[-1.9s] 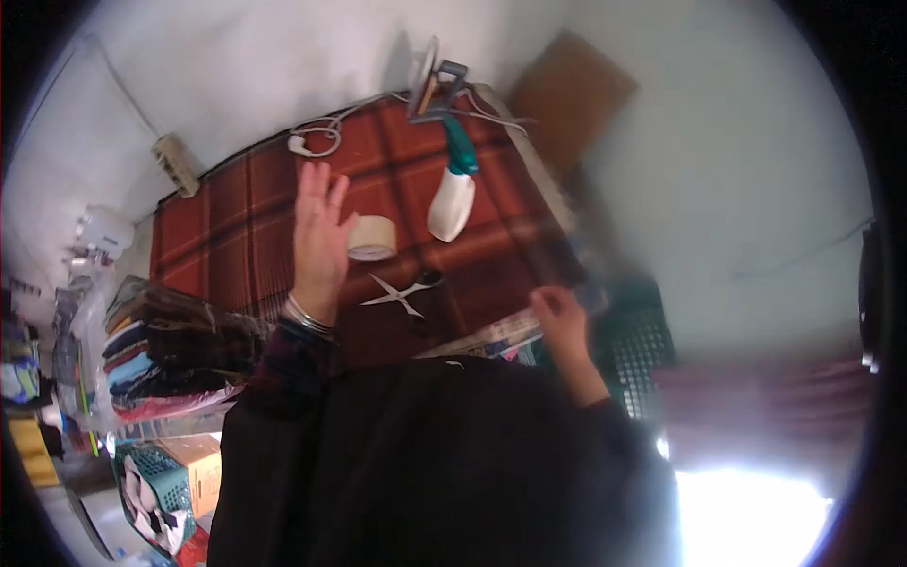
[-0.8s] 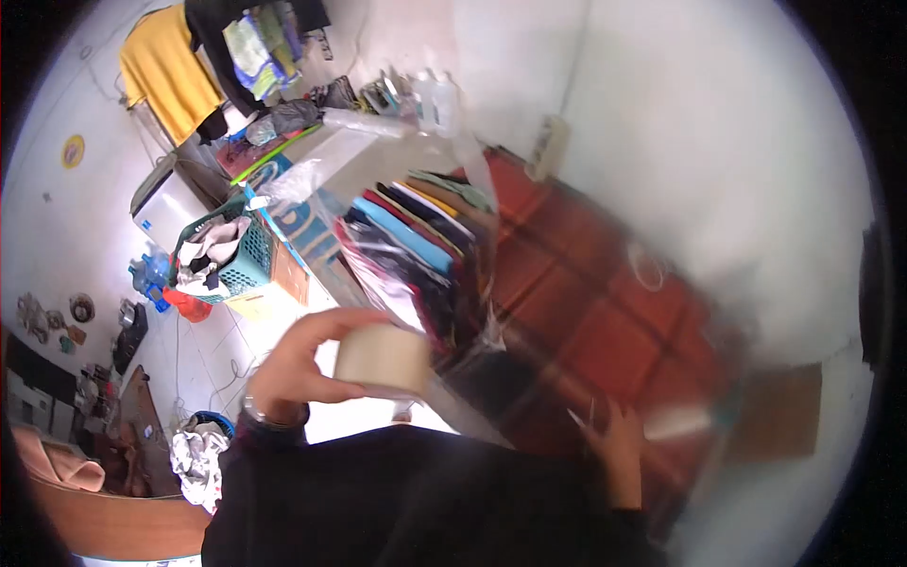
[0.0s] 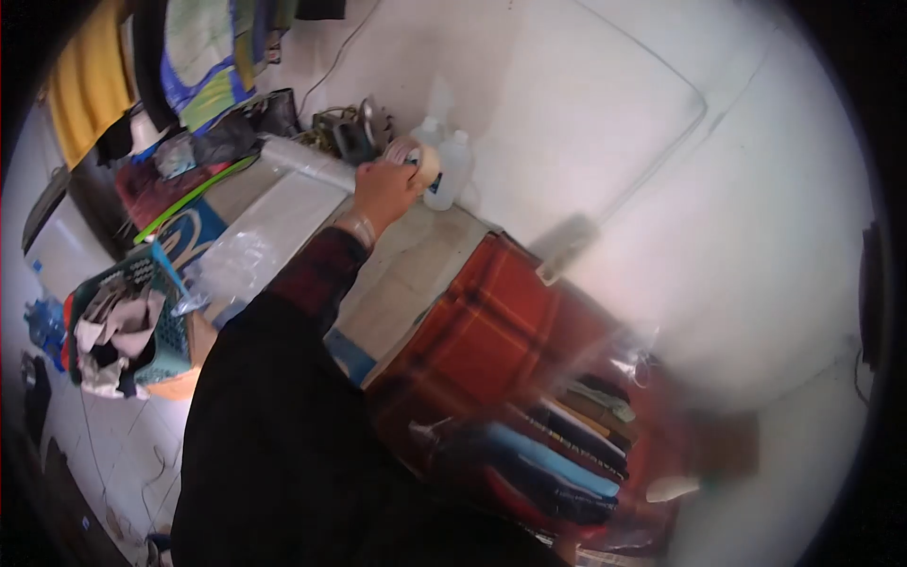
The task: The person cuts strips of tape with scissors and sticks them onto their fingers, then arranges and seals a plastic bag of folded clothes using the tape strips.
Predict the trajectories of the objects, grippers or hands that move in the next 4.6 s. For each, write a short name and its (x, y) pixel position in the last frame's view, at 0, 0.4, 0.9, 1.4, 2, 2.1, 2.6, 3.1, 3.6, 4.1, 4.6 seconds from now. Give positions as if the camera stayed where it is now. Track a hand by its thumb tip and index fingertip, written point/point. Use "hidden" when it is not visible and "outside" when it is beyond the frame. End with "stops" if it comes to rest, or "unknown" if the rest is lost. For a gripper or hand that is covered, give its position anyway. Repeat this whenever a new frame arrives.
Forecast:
roll of tape: (414, 162) (458, 123) (462, 139) stops
clear plastic bag of folded clothes: (553, 447) (564, 454) (561, 455) (623, 465) (548, 453) (541, 445) (552, 442) (555, 465) (539, 470) (538, 471) (519, 466)
left hand: (414, 182)/(412, 181) (454, 136)/(455, 139) (454, 161)/(460, 136) (540, 469)/(579, 401) (545, 452)/(540, 450) (573, 468)/(580, 463) (563, 537)/(601, 491) (565, 512)/(593, 437) (564, 509)/(591, 430) (533, 520)/(563, 466) (540, 499)/(537, 448)
right hand: (581, 501)/(594, 498) (581, 502)/(594, 501) (578, 505)/(591, 504) (702, 529)/(719, 475) outside/(603, 551) (568, 550)/(587, 517) (658, 364)/(694, 301) (629, 441)/(664, 397) (579, 457)/(579, 441) (587, 458)/(589, 436) (573, 462)/(581, 439)

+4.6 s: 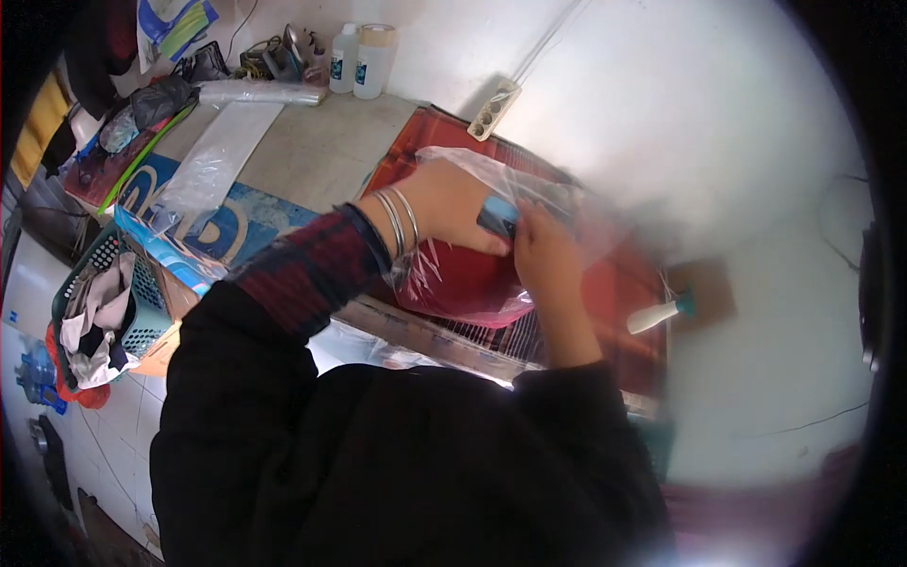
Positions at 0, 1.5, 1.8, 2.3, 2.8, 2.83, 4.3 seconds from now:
clear plastic bag of folded clothes: (475, 241) (502, 234) (531, 241) (547, 274) (518, 272) (518, 271) (501, 220)
left hand: (499, 250)/(482, 209) (490, 242)/(520, 201) (489, 269)/(524, 221) (507, 267)/(542, 226) (494, 254)/(513, 214) (493, 254)/(513, 214) (506, 275)/(528, 220)
right hand: (522, 221)/(524, 204) (515, 222)/(521, 207) (572, 248)/(586, 228) (664, 384)/(667, 383) (666, 413)/(663, 416) (664, 411)/(661, 413) (591, 229)/(588, 192)

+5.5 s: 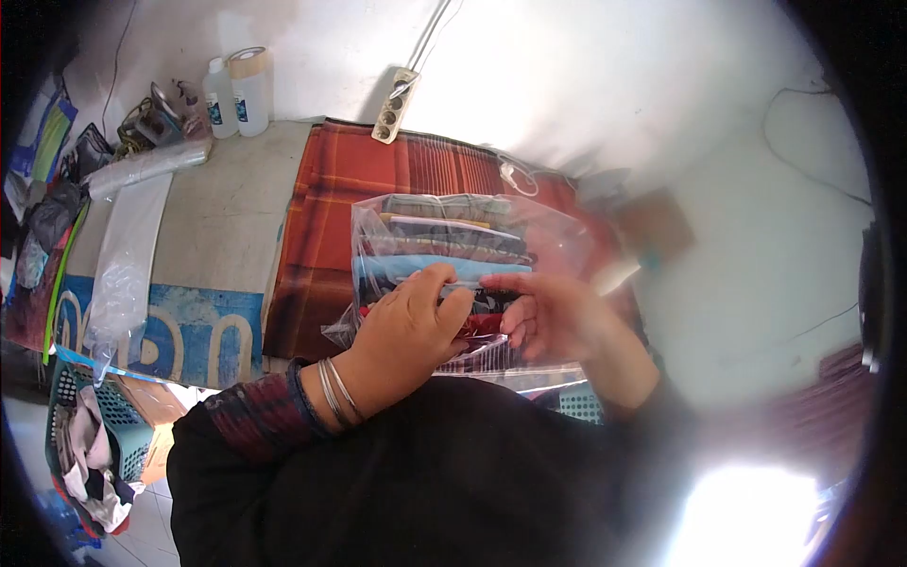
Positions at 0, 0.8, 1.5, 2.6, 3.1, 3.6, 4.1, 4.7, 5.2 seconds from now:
clear plastic bag of folded clothes: (442, 272) (444, 272) (457, 272) (467, 273) (450, 263) (456, 271) (447, 266) (455, 264) (512, 295)
left hand: (459, 343)/(465, 296) (464, 341)/(467, 288) (534, 327)/(516, 256) (539, 311)/(513, 239) (544, 331)/(543, 274) (512, 272)/(516, 211) (494, 292)/(482, 226) (495, 312)/(483, 252) (498, 300)/(485, 247)
right hand: (526, 274)/(485, 284) (480, 329)/(481, 277) (570, 239)/(562, 231) (598, 264)/(551, 214) (566, 269)/(529, 211) (495, 309)/(491, 231) (520, 323)/(508, 268) (514, 330)/(510, 282) (663, 325)/(663, 320)

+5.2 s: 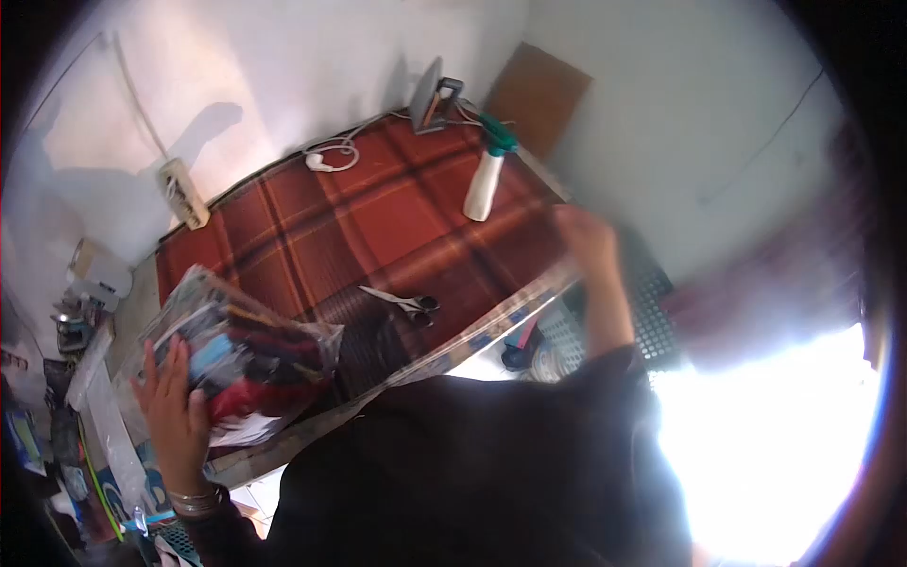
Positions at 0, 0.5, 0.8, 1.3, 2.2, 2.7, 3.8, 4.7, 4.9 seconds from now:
clear plastic bag of folded clothes: (241, 361) (256, 358) (262, 349) (184, 392) (167, 396) (165, 392) (170, 391) (275, 342) (262, 349)
left hand: (206, 390)/(182, 346) (184, 365)/(171, 347) (193, 366)/(181, 346) (203, 400)/(170, 361) (209, 424)/(173, 366) (205, 425)/(173, 369) (213, 429)/(187, 374) (223, 336)/(195, 313) (199, 348)/(176, 328)
right hand: (556, 220)/(558, 211) (595, 225)/(598, 221) (605, 215)/(608, 205) (399, 261)/(353, 254) (209, 405)/(194, 383) (223, 388)/(211, 387) (238, 422)/(205, 385) (602, 222)/(607, 216) (597, 214)/(597, 214)

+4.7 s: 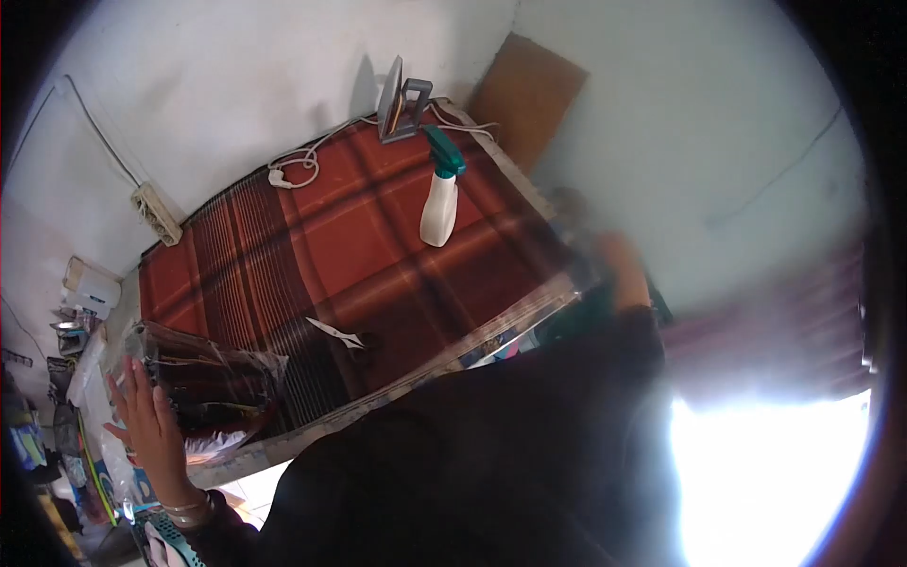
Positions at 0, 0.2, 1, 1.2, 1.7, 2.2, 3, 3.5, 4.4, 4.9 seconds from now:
clear plastic bag of folded clothes: (203, 390) (204, 386) (142, 415) (135, 413) (136, 408) (127, 414) stops
left hand: (156, 387)/(137, 364) (147, 389)/(131, 367) (146, 397)/(121, 369) (145, 400)/(121, 370) (155, 424)/(126, 383) (150, 422)/(122, 382) (146, 424)/(120, 386) (145, 424)/(120, 388) (145, 428)/(120, 391) (137, 448)/(109, 414)
right hand: (590, 244)/(598, 237) (583, 236)/(585, 234) (189, 311)/(149, 271) (118, 323)/(100, 304) (118, 314)/(107, 288) (94, 297)/(97, 277) (92, 342)/(104, 350) (112, 337)/(125, 344) (118, 359)/(117, 344) (124, 346)/(124, 335)

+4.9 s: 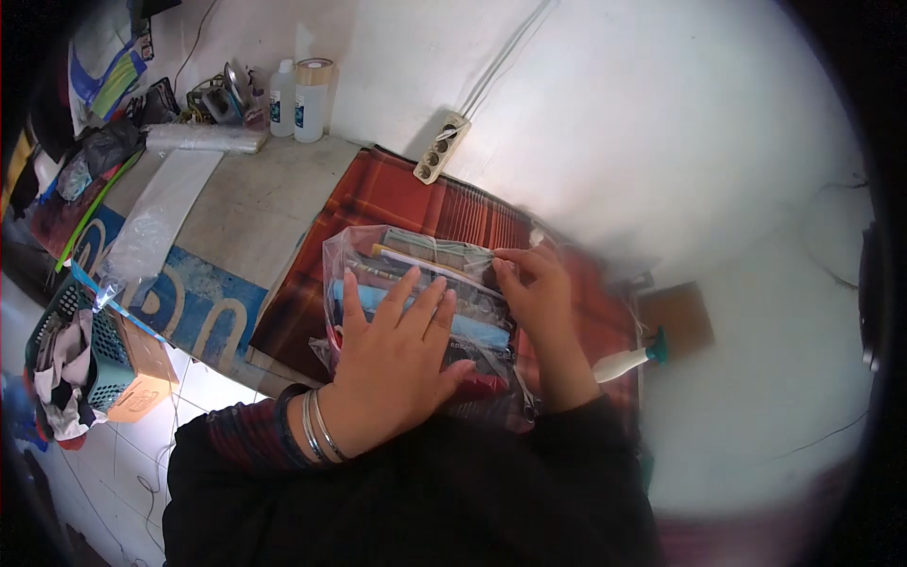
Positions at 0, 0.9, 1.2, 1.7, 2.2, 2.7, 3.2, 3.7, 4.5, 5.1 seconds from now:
clear plastic bag of folded clothes: (422, 312) (421, 309) (417, 307) (418, 307) (417, 309) (420, 308) (495, 353) (478, 357) (467, 351) (420, 318)
left hand: (463, 366)/(447, 297) (497, 383)/(488, 312) (479, 376)/(460, 304) (475, 376)/(456, 307) (471, 376)/(454, 307) (470, 375)/(453, 306) (506, 356)/(498, 304) (471, 335)/(457, 291) (462, 359)/(444, 304) (440, 420)/(443, 360)
right hand: (499, 265)/(500, 255) (518, 236)/(513, 233) (480, 273)/(473, 273) (480, 266)/(481, 260) (487, 250)/(518, 208) (455, 249)/(477, 207) (644, 408)/(643, 390) (640, 430)/(637, 434) (662, 403)/(661, 398) (470, 329)/(469, 323)

